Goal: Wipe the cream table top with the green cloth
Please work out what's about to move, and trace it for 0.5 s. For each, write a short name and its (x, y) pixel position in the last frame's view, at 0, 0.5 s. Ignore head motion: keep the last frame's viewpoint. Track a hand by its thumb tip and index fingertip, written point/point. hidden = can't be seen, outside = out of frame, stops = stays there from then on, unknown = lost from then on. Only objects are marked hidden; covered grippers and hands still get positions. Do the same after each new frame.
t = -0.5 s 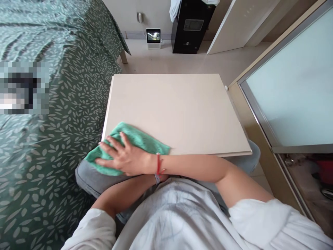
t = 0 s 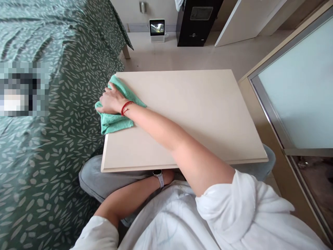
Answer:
green cloth: (118, 106) (196, 79)
right hand: (96, 106)/(103, 101) (185, 72)/(189, 62)

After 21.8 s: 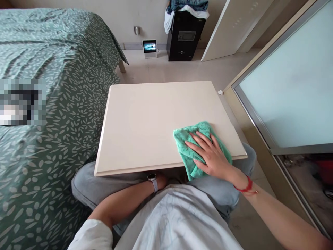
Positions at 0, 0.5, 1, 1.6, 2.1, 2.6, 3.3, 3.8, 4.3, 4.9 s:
green cloth: (200, 149) (190, 105) (189, 107) (205, 131) (193, 91) (224, 148) (202, 90) (215, 107) (225, 147) (204, 90)
right hand: (192, 158)/(181, 141) (181, 103)/(178, 94) (179, 107)/(176, 96) (196, 129)/(187, 118) (184, 86)/(185, 80) (215, 154)/(207, 137) (190, 80)/(193, 77) (207, 101)/(212, 92) (211, 146)/(211, 128) (194, 84)/(197, 77)

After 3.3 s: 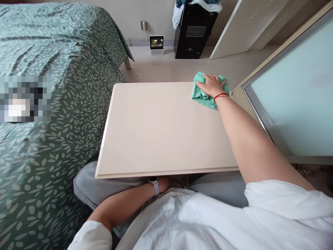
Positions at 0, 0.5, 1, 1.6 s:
green cloth: (210, 90) (224, 109) (233, 154) (212, 91)
right hand: (198, 80)/(201, 76) (215, 103)/(220, 92) (218, 152)/(219, 133) (202, 84)/(205, 76)

